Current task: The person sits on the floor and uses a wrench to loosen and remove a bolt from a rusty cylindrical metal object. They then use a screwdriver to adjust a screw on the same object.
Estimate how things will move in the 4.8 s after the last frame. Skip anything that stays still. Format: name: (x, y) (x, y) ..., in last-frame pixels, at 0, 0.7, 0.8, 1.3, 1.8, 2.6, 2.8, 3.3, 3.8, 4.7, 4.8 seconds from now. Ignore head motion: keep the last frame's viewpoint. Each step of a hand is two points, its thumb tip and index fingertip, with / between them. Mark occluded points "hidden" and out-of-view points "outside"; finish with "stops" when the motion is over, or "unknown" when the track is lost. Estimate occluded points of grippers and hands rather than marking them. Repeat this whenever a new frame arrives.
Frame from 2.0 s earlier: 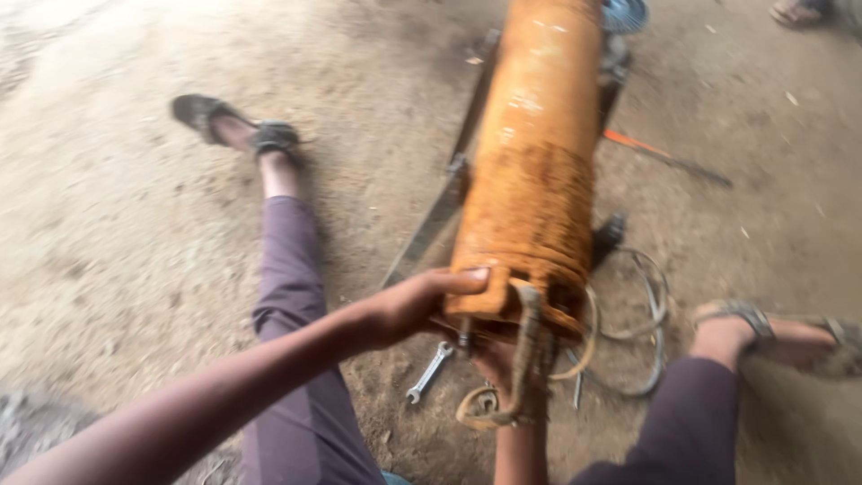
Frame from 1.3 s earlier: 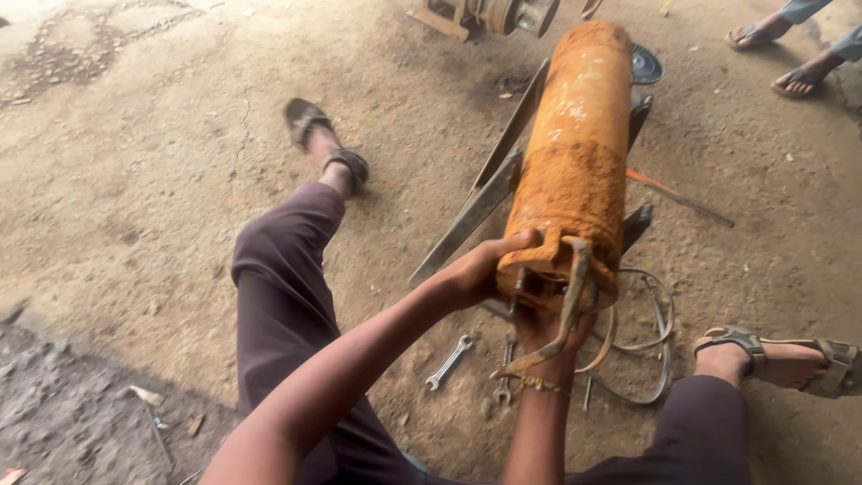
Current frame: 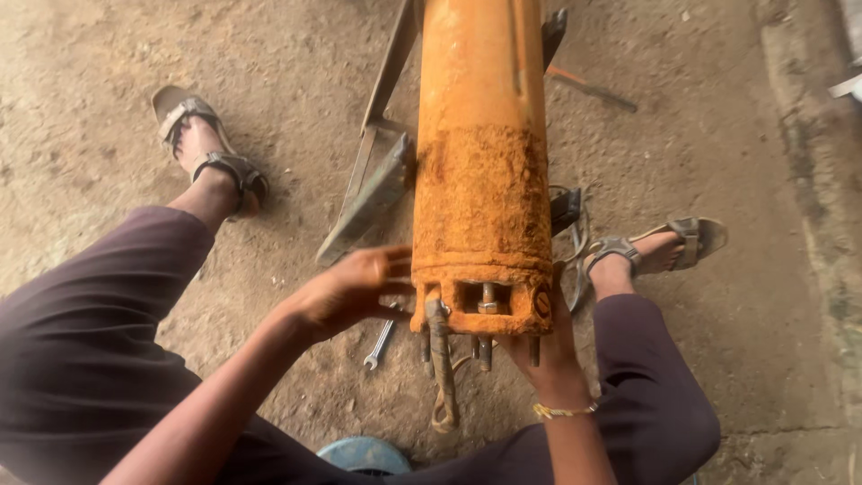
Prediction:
rusty orange cylindrical pump motor: (482, 155) (467, 197) (468, 194) (454, 179) (461, 192) (471, 209) (479, 199) (479, 194) (386, 283) stops
flat grey-brown power cable: (576, 249) (576, 249) (576, 249) (576, 249) (576, 249) (576, 249) (576, 249) (576, 249) (576, 249) (550, 309) (536, 298)
left hand: (410, 285)/(446, 255) (467, 311)/(437, 273) (466, 309)/(441, 273) (404, 302)/(444, 298) (465, 334)/(413, 288) (425, 322)/(450, 304) (428, 323)/(459, 315) (471, 299)/(512, 305) (406, 274)/(417, 294) (358, 367)/(367, 356) (346, 358)/(355, 350)
right hand: (538, 282)/(507, 265) (524, 310)/(481, 295) (529, 314)/(484, 297) (540, 304)/(500, 284) (553, 310)/(498, 310) (528, 308)/(496, 302) (557, 297)/(515, 293) (546, 324)/(549, 307) (660, 284)/(628, 292) (522, 343)/(498, 338) (542, 306)/(511, 317)

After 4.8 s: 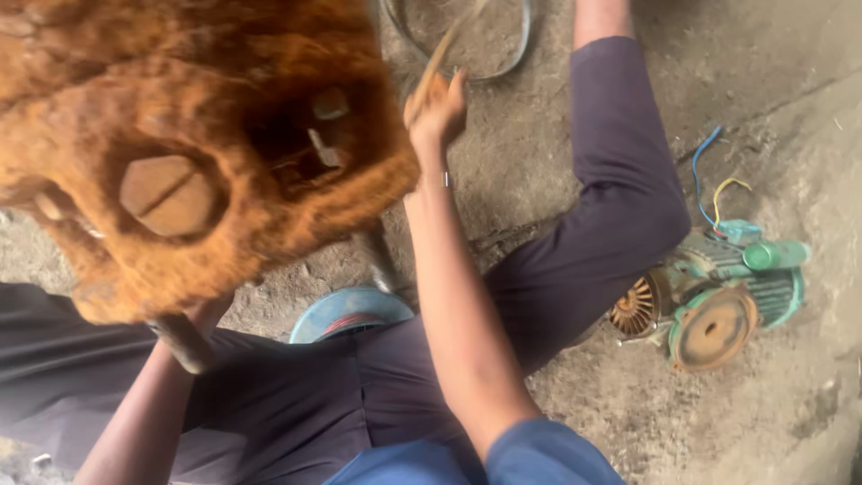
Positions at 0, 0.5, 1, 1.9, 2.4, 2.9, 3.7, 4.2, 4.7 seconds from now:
long steel wrench: hidden hidden hidden hidden (360, 146) (305, 188) (646, 87) (624, 101) hidden
flat grey-brown power cable: (458, 34) outside stops
left hand: (219, 238)/(239, 218) (281, 189)/(309, 186) (167, 141)/(237, 154) (170, 192)/(213, 184) outside unknown
right hand: (474, 43)/(437, 82) (430, 101)/(418, 112) (228, 255)/(235, 210) (358, 187)/(373, 166) (359, 148)/(375, 124) (297, 194)/(304, 202) (809, 72)/(777, 71) (804, 39)/(799, 23) unknown

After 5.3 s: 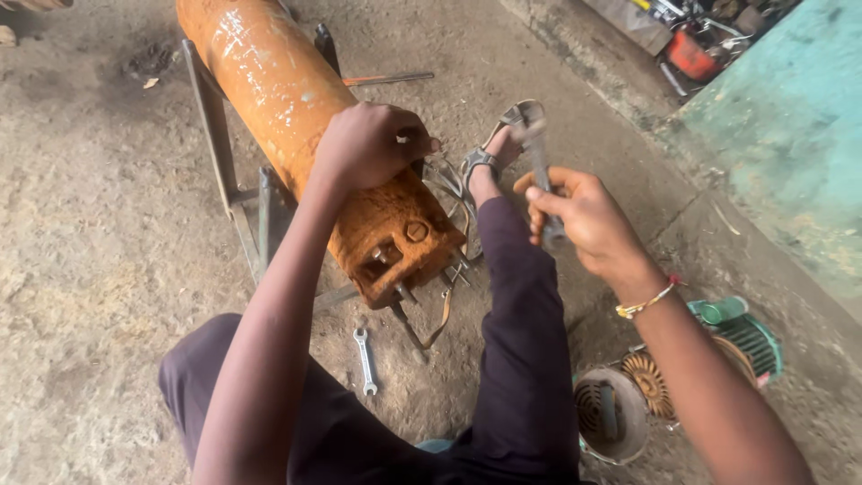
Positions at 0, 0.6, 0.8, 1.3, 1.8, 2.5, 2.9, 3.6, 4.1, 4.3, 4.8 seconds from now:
long steel wrench: (541, 178) (570, 158) (550, 147) (504, 185) (484, 179) (485, 181) (484, 187) (428, 193) (402, 204) (419, 185) (429, 177)
left hand: (430, 142)/(423, 138) (425, 95)/(401, 90) (421, 87)/(401, 82) (427, 123)/(399, 131) (448, 142)/(452, 148) (471, 212)/(457, 212) (479, 207)/(468, 212) (449, 197)/(455, 209) (427, 243)/(423, 204) (423, 234)/(413, 194) (425, 241)/(416, 207)
right hand: (532, 190)/(524, 188) (584, 154)/(585, 141) (578, 135)/(569, 124) (525, 172)/(520, 167) (499, 158)/(494, 154) (586, 88)/(506, 73) (613, 111)/(554, 99) (602, 64)/(530, 19) (393, 205)/(405, 201) (399, 198)/(406, 190) (413, 183)/(418, 191)

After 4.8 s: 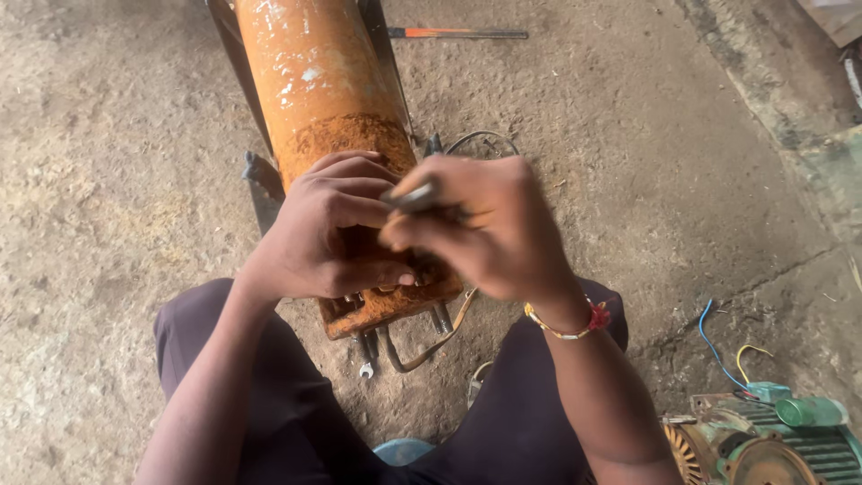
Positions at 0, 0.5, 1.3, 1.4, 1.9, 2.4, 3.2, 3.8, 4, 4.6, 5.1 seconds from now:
long steel wrench: (415, 216) (539, 218) (526, 219) (554, 216) (484, 225) (538, 218) (385, 250) (509, 226) (485, 231) (550, 221) (449, 234)
left hand: (409, 281)/(412, 233) (413, 261)/(416, 229) (396, 203)/(404, 205) (397, 204)/(403, 214) (403, 197)/(403, 205) (401, 202)/(404, 208) (396, 199)/(395, 196) (400, 199)/(401, 203) (402, 198)/(402, 210) (399, 200)/(397, 209) (402, 197)/(403, 204)
right hand: (390, 222)/(398, 230) (585, 202)/(565, 203) (566, 208)/(553, 205) (597, 201)/(580, 196) (478, 230)/(460, 234) (579, 210)/(564, 203) (382, 260)/(381, 260) (549, 224)/(540, 211) (494, 226)/(480, 221) (586, 213)/(589, 197) (451, 224)/(439, 229)

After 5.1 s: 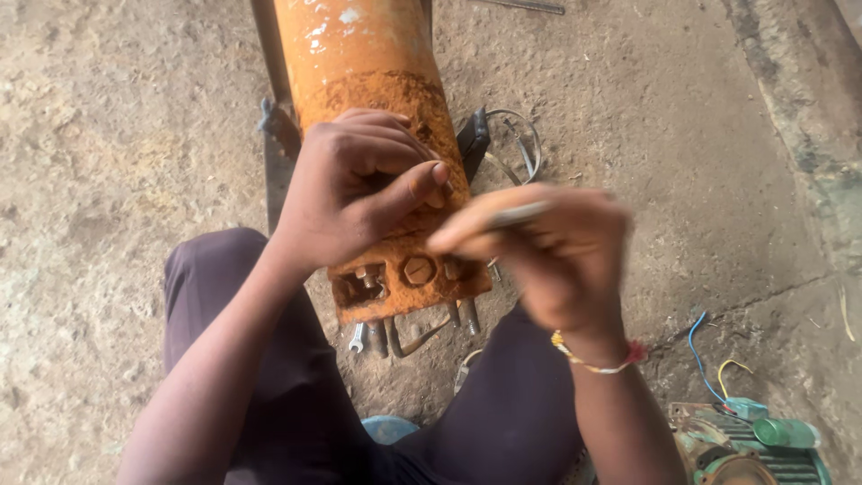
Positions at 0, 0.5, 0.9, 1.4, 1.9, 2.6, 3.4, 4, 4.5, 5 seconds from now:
long steel wrench: (498, 224) (650, 188) (583, 223) (431, 233) (597, 221) (434, 236) (566, 248) (584, 227) (599, 211) (508, 218)
right hand: (504, 213)/(486, 216) (708, 184)/(690, 181) (631, 225)/(619, 216) (439, 239)/(422, 233) (642, 224)/(633, 218) (447, 245)/(445, 235) (547, 239)/(551, 241) (558, 217)/(560, 214) (605, 213)/(611, 200) (500, 230)/(493, 233)

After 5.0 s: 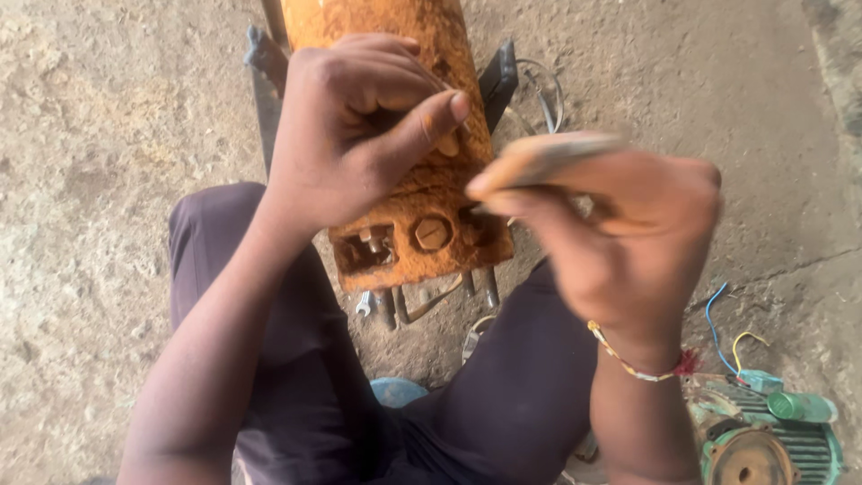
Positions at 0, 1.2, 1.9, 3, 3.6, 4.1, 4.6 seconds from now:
long steel wrench: (539, 168) (657, 193) (562, 180) (642, 185) (667, 179) (599, 180) (565, 167)
right hand: (528, 183)/(519, 187) (677, 203)/(679, 172) (540, 201)/(545, 185) (638, 181)/(648, 163) (648, 170)/(656, 143) (608, 182)/(612, 165) (562, 175)/(559, 170)

